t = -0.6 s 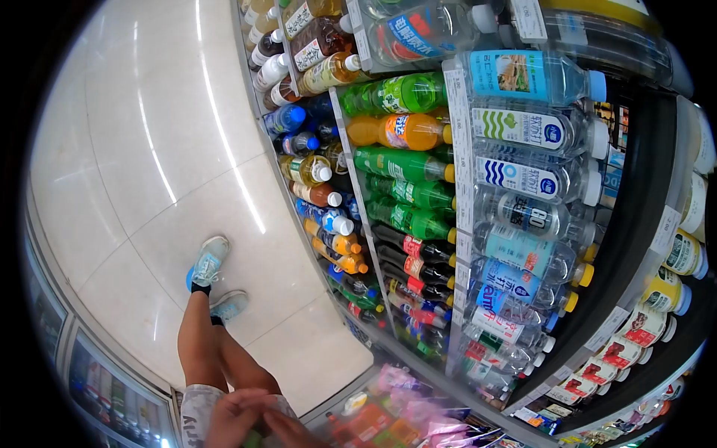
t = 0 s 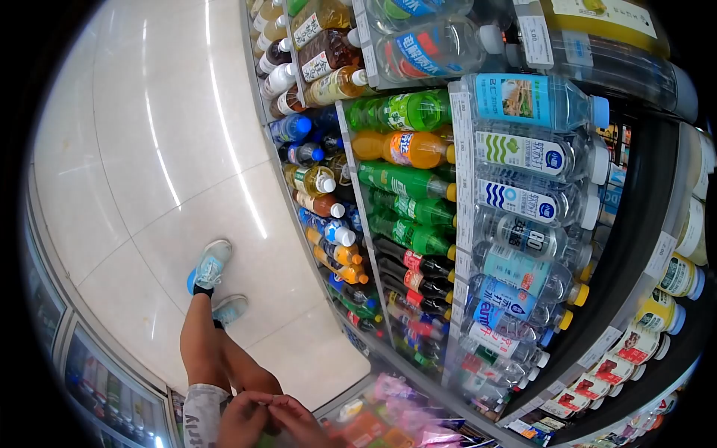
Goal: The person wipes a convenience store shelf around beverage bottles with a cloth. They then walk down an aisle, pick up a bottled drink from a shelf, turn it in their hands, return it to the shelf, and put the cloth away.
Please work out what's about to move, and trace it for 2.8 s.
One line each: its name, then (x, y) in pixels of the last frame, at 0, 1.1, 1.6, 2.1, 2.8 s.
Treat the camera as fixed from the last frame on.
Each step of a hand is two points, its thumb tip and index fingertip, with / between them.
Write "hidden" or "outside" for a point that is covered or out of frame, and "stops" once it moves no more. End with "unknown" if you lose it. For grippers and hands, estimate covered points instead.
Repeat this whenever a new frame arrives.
small crumpled wiping cloth: (267, 412) (273, 407) (282, 418) outside outside
left hand: (266, 405)/(270, 397) (273, 397)/(278, 392) (280, 410)/(283, 406) outside/(305, 445) outside
right hand: (274, 406)/(273, 407) (278, 402)/(275, 401) (288, 414)/(278, 411) (304, 447)/(288, 440) outside

